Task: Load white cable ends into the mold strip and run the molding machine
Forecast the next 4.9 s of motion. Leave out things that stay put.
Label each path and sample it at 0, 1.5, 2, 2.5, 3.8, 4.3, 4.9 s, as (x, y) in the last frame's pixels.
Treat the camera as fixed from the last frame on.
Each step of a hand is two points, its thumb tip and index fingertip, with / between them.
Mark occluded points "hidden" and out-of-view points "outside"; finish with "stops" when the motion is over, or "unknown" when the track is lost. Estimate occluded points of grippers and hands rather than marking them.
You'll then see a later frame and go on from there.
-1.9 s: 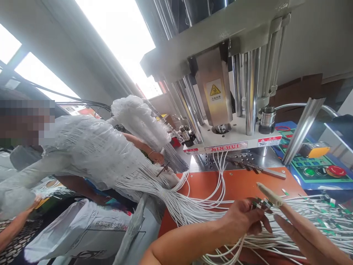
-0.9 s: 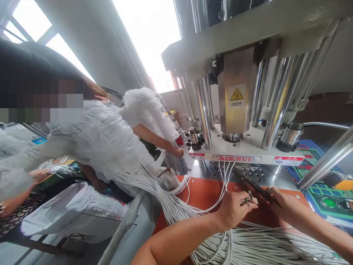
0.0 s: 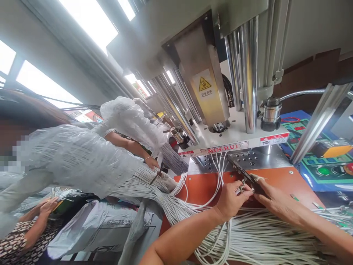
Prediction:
small bunch of white cables: (228, 227) (228, 216) (230, 215) (226, 206) (229, 208) (228, 202) (225, 199)
left hand: (252, 193)/(253, 193) (248, 188)/(245, 191) (251, 187)/(242, 187) (236, 177)/(235, 171) (238, 180)/(242, 181) (235, 180)/(233, 174) (229, 172)/(224, 171)

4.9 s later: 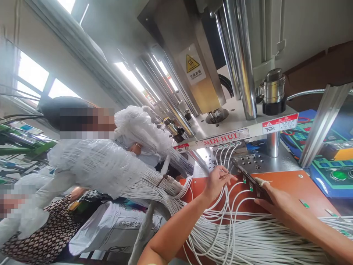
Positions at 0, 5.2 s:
dark metal mold strip: (253, 183) (232, 205)
small bunch of white cables: (229, 202) (220, 219)

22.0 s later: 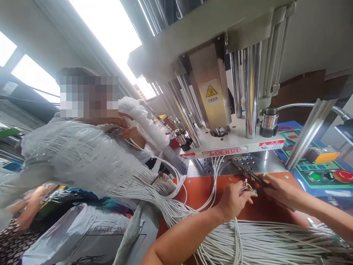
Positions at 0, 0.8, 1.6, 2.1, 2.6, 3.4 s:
small bunch of white cables: (237, 236) (239, 241) (239, 240) (240, 240) (239, 227) (238, 230)
left hand: (254, 195)/(254, 197) (258, 197)/(257, 200) (257, 197)/(258, 199) (257, 196)/(256, 199) (247, 183)/(243, 187) (250, 192)/(252, 191)
right hand: (268, 191)/(264, 189) (264, 195)/(260, 192) (263, 194)/(260, 192) (260, 197)/(260, 194) stops

